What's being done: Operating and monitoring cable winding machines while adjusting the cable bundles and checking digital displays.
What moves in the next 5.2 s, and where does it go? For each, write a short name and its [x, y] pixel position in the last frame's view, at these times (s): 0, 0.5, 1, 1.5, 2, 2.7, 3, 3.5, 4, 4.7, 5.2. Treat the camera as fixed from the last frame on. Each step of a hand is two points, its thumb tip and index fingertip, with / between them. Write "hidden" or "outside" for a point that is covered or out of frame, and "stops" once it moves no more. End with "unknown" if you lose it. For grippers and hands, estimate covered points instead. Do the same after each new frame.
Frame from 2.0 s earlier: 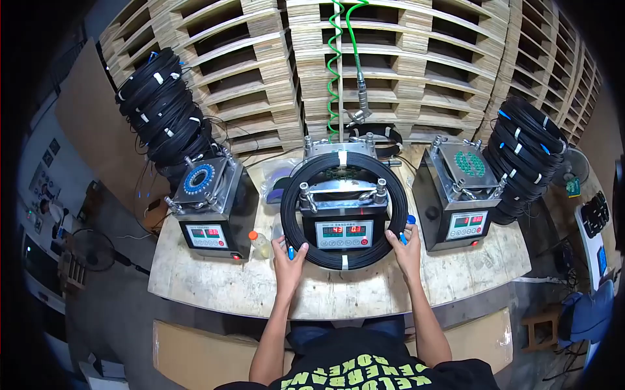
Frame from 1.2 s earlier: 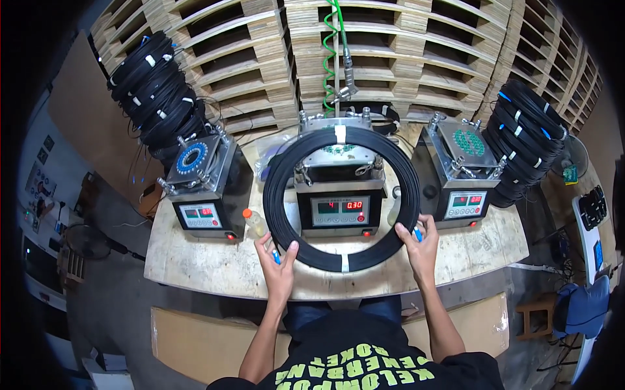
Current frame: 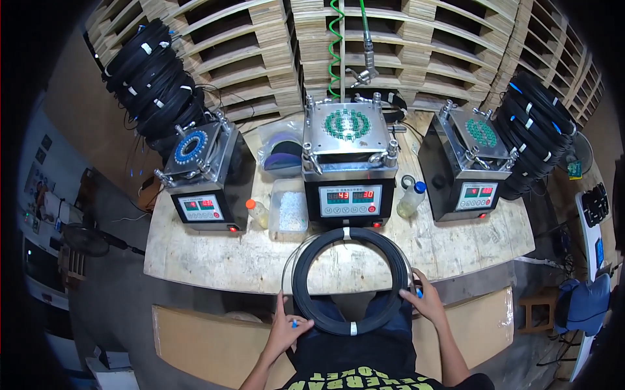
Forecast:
square metal fixture plate with green sockets: [346, 125] [346, 125] [348, 126] [346, 128] [330, 92] [316, 102] [319, 93] [312, 91] [319, 88] [309, 90] [309, 91]
metal spray gun on green hose: [368, 66] [368, 66] [368, 66] [368, 66] [368, 66] [368, 66] [368, 66] [368, 66] [377, 60] [381, 89] [392, 97]
left hand: [311, 322]/[283, 294] [291, 276]/[301, 246] [321, 131]/[315, 126] [323, 134]/[313, 124] [304, 121]/[304, 114] [304, 128]/[301, 130] [309, 124]/[300, 132] [306, 117]/[288, 113] [312, 123]/[297, 110] [302, 123]/[289, 110] [300, 122]/[286, 107]
right hand: [400, 294]/[416, 273] [425, 316]/[405, 276] [386, 121]/[390, 134] [365, 109]/[377, 106] [358, 62]/[369, 63] [335, 63]/[346, 57] [335, 58]/[335, 54] [373, 74]/[369, 65] [365, 71]/[375, 67] [375, 111]/[373, 101] [391, 111]/[392, 102]

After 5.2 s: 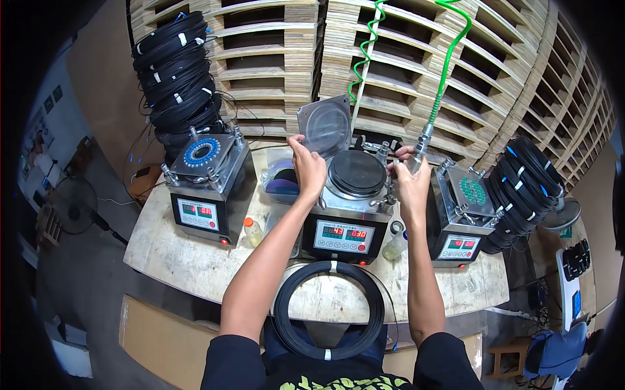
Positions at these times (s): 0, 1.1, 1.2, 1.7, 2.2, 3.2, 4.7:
metal spray gun on green hose: [414, 162] [237, 124] [314, 122] [445, 149] [512, 192] [428, 165] [416, 163]
round black polishing pad: [356, 172] [356, 172] [356, 172] [356, 172] [364, 177] [348, 140] [350, 140]
left hand: [310, 154]/[301, 137] [311, 157]/[298, 134] [313, 158]/[299, 134] [317, 151]/[306, 124] [350, 189]/[370, 175] [342, 152]/[346, 130] [343, 154]/[349, 132]
right hand: [397, 162]/[399, 153] [359, 140]/[365, 132] [372, 135]/[376, 126] [396, 140]/[398, 125] [422, 176]/[420, 163] [393, 163]/[394, 156] [386, 162]/[386, 154]

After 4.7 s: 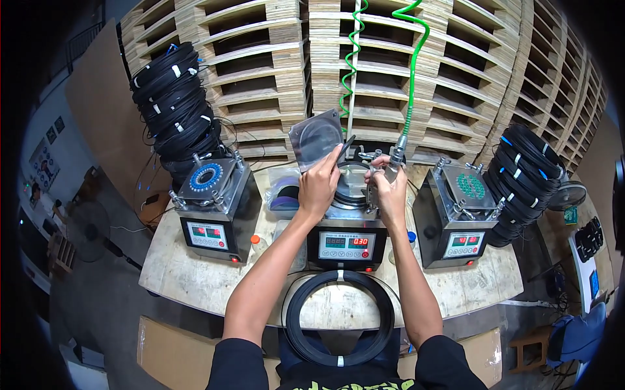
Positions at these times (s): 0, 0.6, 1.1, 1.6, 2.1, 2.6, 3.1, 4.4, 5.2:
metal spray gun on green hose: [393, 167] [416, 159] [407, 132] [373, 119] stops
round black polishing pad: [343, 152] [359, 182] stops
clear plastic bottle with blue cap: [406, 242] [406, 242] [406, 242] [406, 242] [406, 242] [403, 248] [410, 180] [369, 160] [405, 189]
left hand: [337, 166]/[340, 145] [353, 197]/[359, 185] [357, 190]/[358, 184] [318, 162]/[312, 152] [310, 163]/[300, 152] [307, 167]/[295, 148] [310, 172]/[296, 149] [311, 173]/[299, 149] [308, 174]/[294, 148]
right hand: [378, 170]/[378, 162] [400, 159]/[400, 149] [391, 131]/[389, 123] [363, 118]/[371, 113] [407, 169]/[403, 153] [395, 258]/[411, 238] [403, 198]/[411, 170] [372, 145]/[374, 146] [398, 196]/[403, 178]

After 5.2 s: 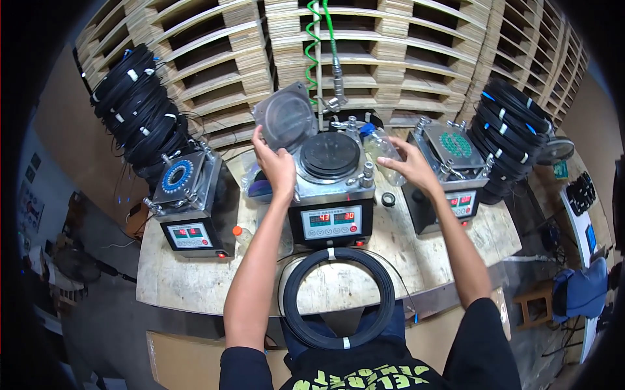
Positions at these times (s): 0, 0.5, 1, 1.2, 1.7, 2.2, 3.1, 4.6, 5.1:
square metal fixture plate with green sockets: [285, 118] [286, 119] [282, 119] [284, 118] [300, 124] [327, 123] [322, 144] [324, 151] [324, 151]
clear plastic bottle with blue cap: [384, 154] [393, 216] [391, 217] [391, 217] [391, 217] [391, 217] [391, 217] [391, 224] [400, 241]
left hand: [279, 154]/[259, 129] [277, 150]/[253, 128] [278, 149]/[259, 138] [284, 149]/[269, 139] [292, 138]/[288, 136] [324, 152]/[293, 118] [283, 128]/[289, 155] [262, 219]/[260, 216] [272, 270]/[273, 264]
right hand: [378, 163]/[381, 143] [385, 221]/[398, 203] [382, 140]/[379, 130] [305, 88]/[300, 85] [299, 92]/[312, 98] [355, 118]/[363, 101] [356, 144]/[356, 125] [392, 208]/[389, 206] [400, 235]/[397, 225]

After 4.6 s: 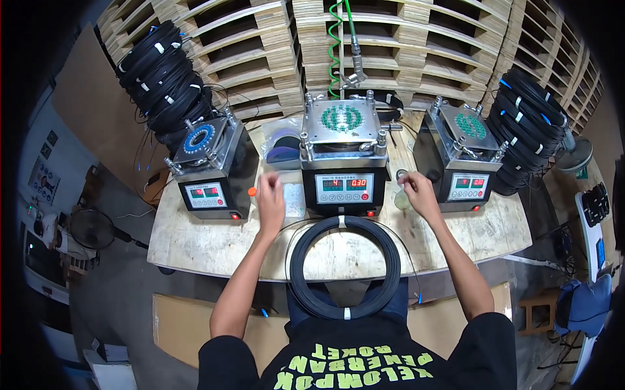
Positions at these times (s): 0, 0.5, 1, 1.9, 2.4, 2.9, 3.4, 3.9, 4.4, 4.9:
black cable coil with white tape and blue connectors: [345, 267] [345, 267] [345, 267] [345, 267] [345, 267] [344, 269] [343, 268] [241, 233] [187, 171] [200, 175]
clear plastic bottle with blue cap: [403, 197] [412, 217] [425, 222] [409, 187] stops
left hand: [278, 181]/[276, 179] [283, 234]/[285, 228] [282, 237]/[284, 227] [284, 232]/[285, 227] [293, 229]/[294, 227] [301, 236]/[300, 229] [304, 249]/[292, 240] [197, 219]/[184, 214] [158, 162]/[156, 148] [172, 174]/[176, 152]
right hand: [406, 183]/[403, 180] [413, 212]/[411, 202] [424, 243]/[438, 223] [418, 190]/[428, 175] [383, 224]/[383, 221] [379, 237]/[386, 227] [381, 250]/[386, 227] [296, 203]/[296, 174] [228, 157]/[233, 134] [240, 173]/[241, 145]

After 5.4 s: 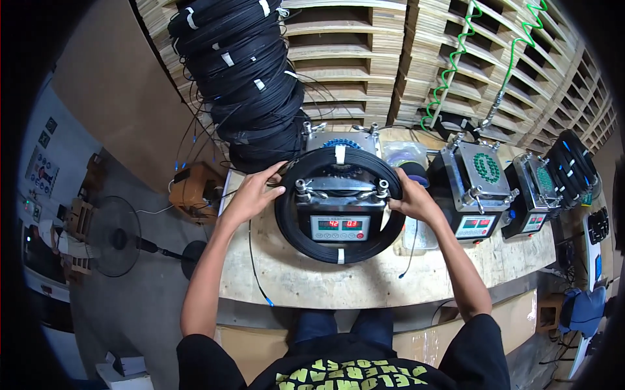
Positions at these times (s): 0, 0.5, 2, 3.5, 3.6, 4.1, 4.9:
left hand: [282, 188]/[284, 163] [269, 206]/[278, 198] [291, 249]/[303, 246] [329, 115]/[324, 115] [328, 120]/[323, 120] [324, 131]/[320, 130] [331, 136]/[325, 133]
right hand: [389, 203]/[390, 172] [421, 212]/[421, 196] [414, 225]/[405, 211] [362, 122]/[363, 117] [361, 131]/[360, 126] [355, 138]/[359, 136] [355, 146]/[358, 143]

